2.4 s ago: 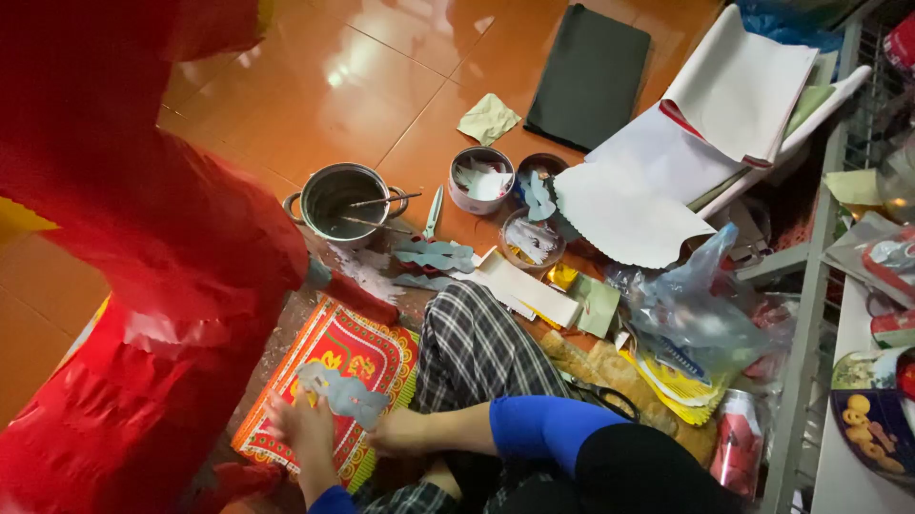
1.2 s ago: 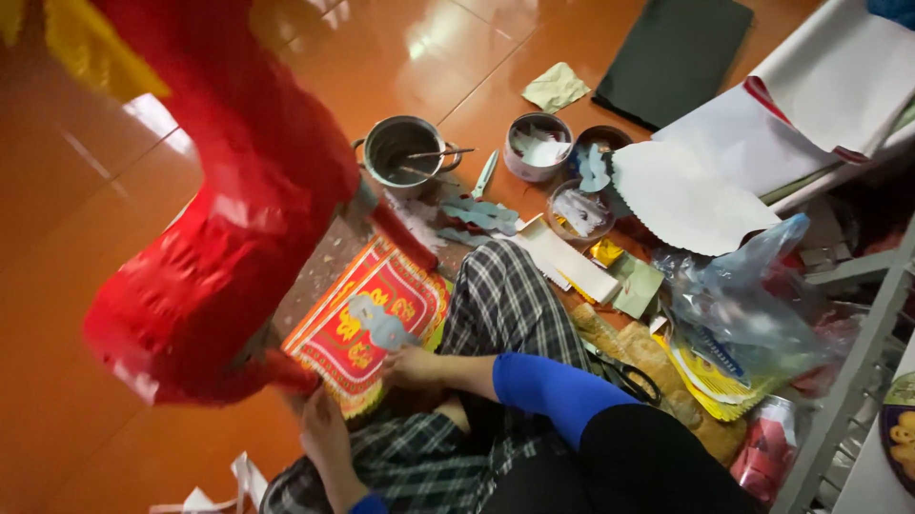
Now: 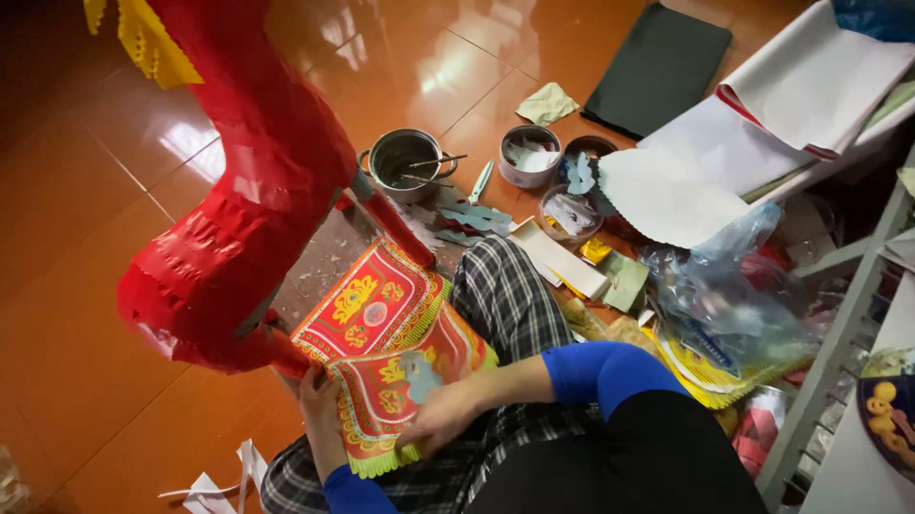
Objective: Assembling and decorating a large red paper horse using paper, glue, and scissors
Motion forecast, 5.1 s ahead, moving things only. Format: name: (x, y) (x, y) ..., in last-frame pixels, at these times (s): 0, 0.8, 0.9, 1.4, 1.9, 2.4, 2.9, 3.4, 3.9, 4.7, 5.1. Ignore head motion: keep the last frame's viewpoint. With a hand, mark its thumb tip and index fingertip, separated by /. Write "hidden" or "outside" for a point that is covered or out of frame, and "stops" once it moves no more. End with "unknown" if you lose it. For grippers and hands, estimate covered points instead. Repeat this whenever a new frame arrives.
red and gold fringed paper saddle panel: (407, 393) (418, 407) (417, 409) (421, 408) (418, 405) (419, 404) (378, 343) (305, 289) (283, 278) (291, 267) (293, 260)
gray wavy paper cutout: (420, 377) (428, 400) (428, 402) (430, 398) (428, 395) (424, 389) (379, 342) (303, 293) (282, 279) (292, 269) (293, 265)
left hand: (336, 376)/(314, 361) (335, 390)/(318, 371) (337, 391)/(320, 368) (340, 379)/(332, 369) (336, 380)/(331, 376) (320, 406)/(319, 393) (261, 407)/(263, 411) (177, 361)/(177, 370) (173, 355)/(165, 360) (254, 203)/(203, 198) (247, 199)/(203, 198)
right hand: (428, 456)/(404, 446) (431, 333)/(432, 310) (432, 339)/(426, 320) (434, 322)/(421, 305) (436, 317)/(415, 289) (442, 301)/(437, 297) (423, 237)/(422, 231) (353, 181)/(360, 182) (322, 179)/(335, 180) (334, 172)/(353, 153) (320, 181)/(312, 91)

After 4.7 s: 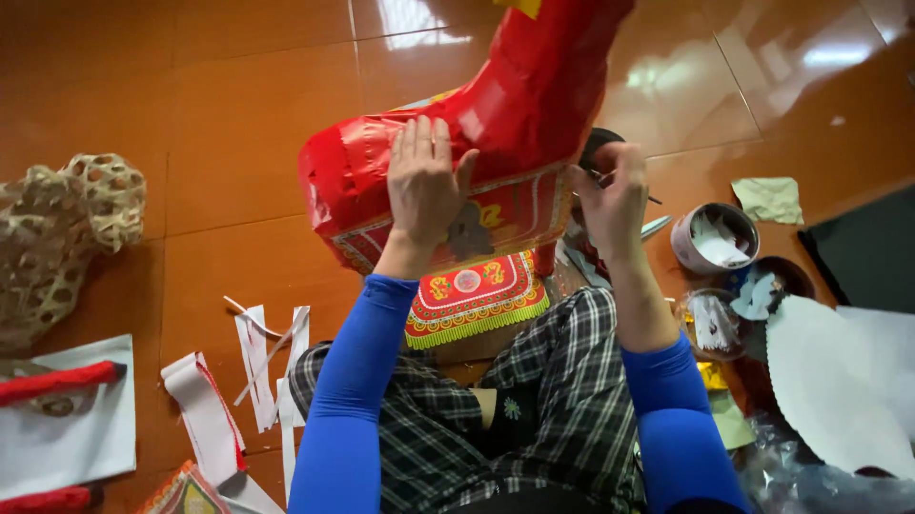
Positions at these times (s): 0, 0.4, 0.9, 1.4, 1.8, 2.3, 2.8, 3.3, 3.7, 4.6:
red and gold fringed paper saddle panel: (465, 224) (471, 220) (468, 222) (452, 236) (451, 230) (448, 236) (454, 232) (469, 231) (471, 227) (446, 242)
gray wavy paper cutout: (469, 231) (476, 226) (476, 229) (458, 244) (453, 239) (448, 261) (459, 254) (470, 246) (473, 240) (450, 249)
left hand: (477, 151)/(437, 120) (473, 144)/(437, 119) (466, 145)/(437, 117) (398, 149)/(365, 97) (347, 241)/(295, 186) (346, 237)/(305, 188) (343, 215)/(310, 168) (488, 194)/(457, 126) (485, 189)/(458, 128) (300, 264)/(299, 261)
right hand: (568, 167)/(598, 160) (544, 163)/(611, 79) (559, 167)/(605, 78) (534, 214)/(533, 197) (470, 205)/(459, 197) (418, 206)/(403, 161) (420, 236)/(406, 207) (570, 186)/(573, 168) (547, 162)/(606, 92) (575, 289)/(574, 291)

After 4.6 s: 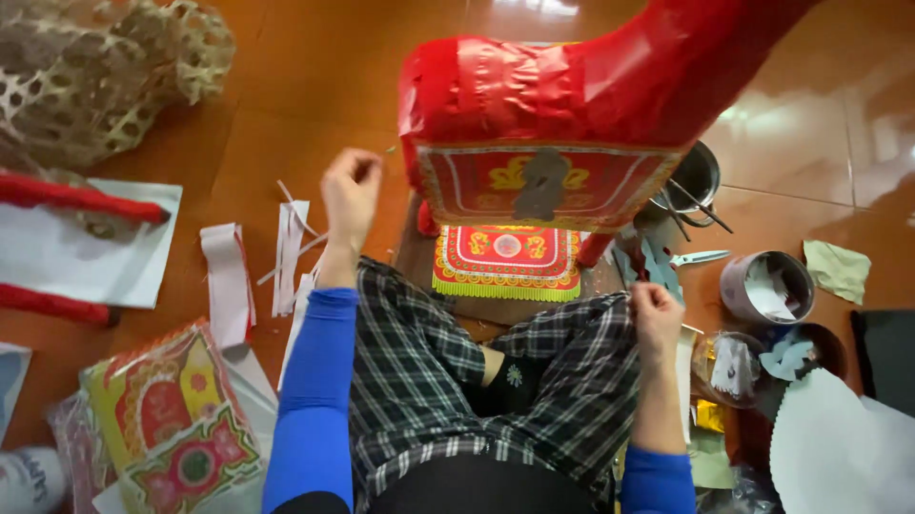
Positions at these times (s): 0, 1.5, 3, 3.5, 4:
white forked paper strip: (293, 246) (293, 246) (293, 246) (293, 246) (269, 259)
left hand: (380, 167)/(382, 163) (401, 239)/(399, 234) (603, 151)/(591, 62) (588, 156)/(590, 53) (307, 263)/(299, 255)
right hand: (636, 286)/(634, 287) (662, 182)/(674, 168) (651, 167)/(778, 90) (699, 163)/(787, 137) (574, 283)/(576, 277)

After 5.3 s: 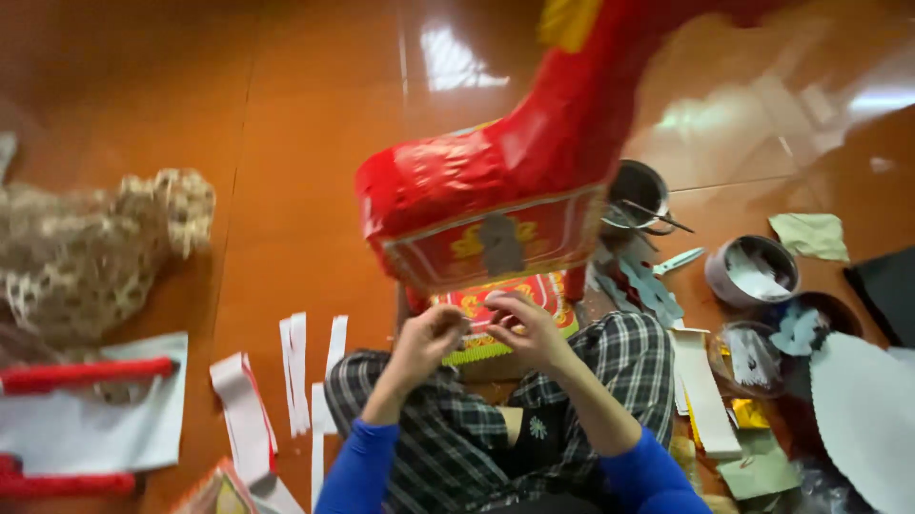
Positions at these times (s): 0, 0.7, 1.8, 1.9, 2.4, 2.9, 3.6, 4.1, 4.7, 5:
white forked paper strip: (475, 320) (648, 150) (635, 62) (632, 62) (637, 57) (651, 153) stops
left hand: (460, 332)/(467, 319) (579, 158)/(561, 101) outside outside outside unknown
right hand: (485, 329)/(483, 303) (672, 61)/(696, 64) outside outside outside (712, 141)/(704, 136) (724, 418)/(721, 423) (786, 382)/(779, 383) (773, 383)/(779, 386) (772, 380)/(789, 386)

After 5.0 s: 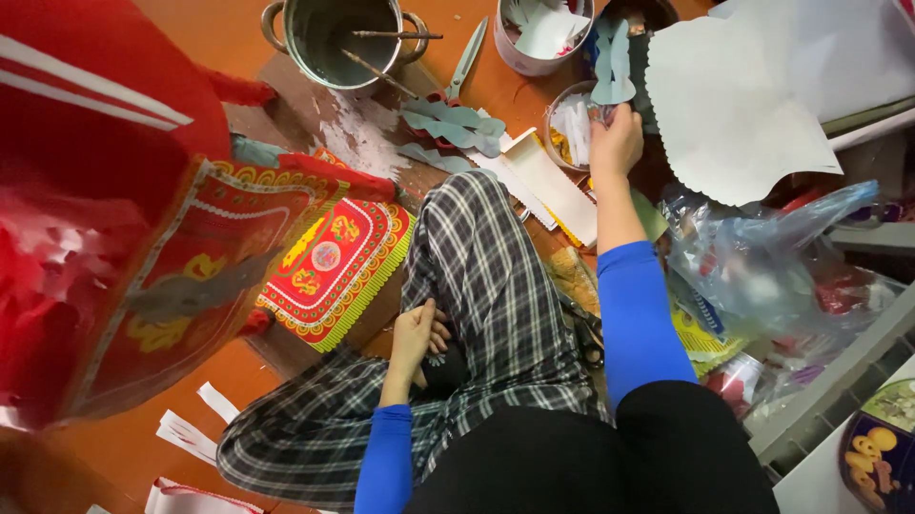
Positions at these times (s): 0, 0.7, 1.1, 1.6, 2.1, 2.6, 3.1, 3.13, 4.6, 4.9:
small white serrated paper cutout: (600, 117) (417, 264) (411, 290) (316, 50) (303, 81) (281, 134) (212, 145) (185, 143) hidden hidden
left hand: (431, 303)/(444, 322) (427, 288)/(428, 274) (409, 291)/(415, 283) (409, 292)/(408, 286) (407, 284)/(407, 282) (348, 181)/(303, 158) (191, 169)/(170, 177) (171, 158)/(148, 168) unknown
right hand: (593, 125)/(609, 121) (430, 278)/(418, 271) (402, 285)/(397, 268) (332, 46)/(327, 35) (344, 87)/(318, 77) (302, 135)/(262, 83) (236, 134)/(232, 119) (216, 123)/(211, 102) (402, 8)/outside (419, 194)/(408, 171)

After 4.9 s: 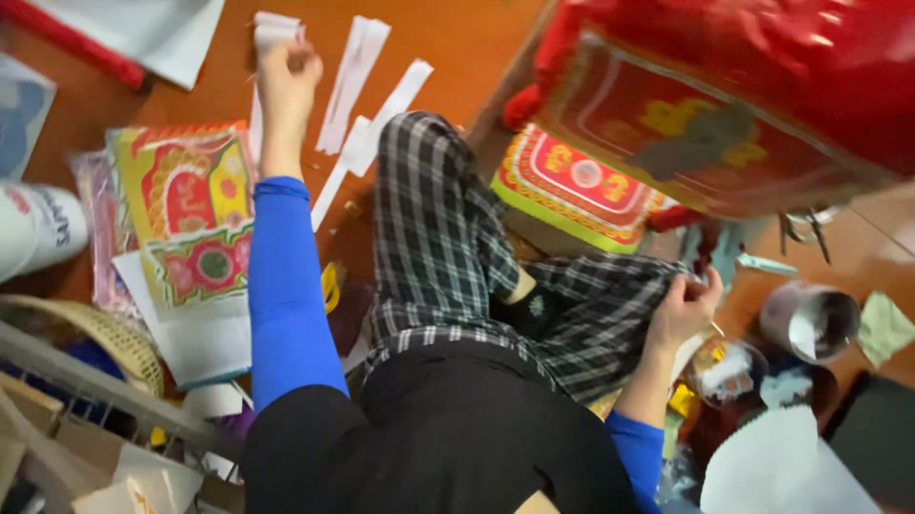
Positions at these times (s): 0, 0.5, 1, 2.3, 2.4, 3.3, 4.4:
white forked paper strip: (352, 83) (370, 48) (338, 107) (502, 110) (499, 108) (586, 182) (567, 185)
thin glue brush: hidden hidden hidden (768, 195) (770, 190) (643, 233) (597, 227)
left hand: (320, 59)/(315, 50) (351, 68)/(350, 57) (389, 28)/(381, 29) (516, 135)/(520, 128) (513, 131)/(519, 125) (589, 162)/(614, 134) (573, 171)/(601, 146)
right hand: (684, 275)/(711, 264) (696, 268)/(710, 260) (690, 272)/(703, 263) (725, 217)/(746, 206) (724, 212)/(740, 202) (644, 292)/(650, 271) (611, 276)/(606, 255)

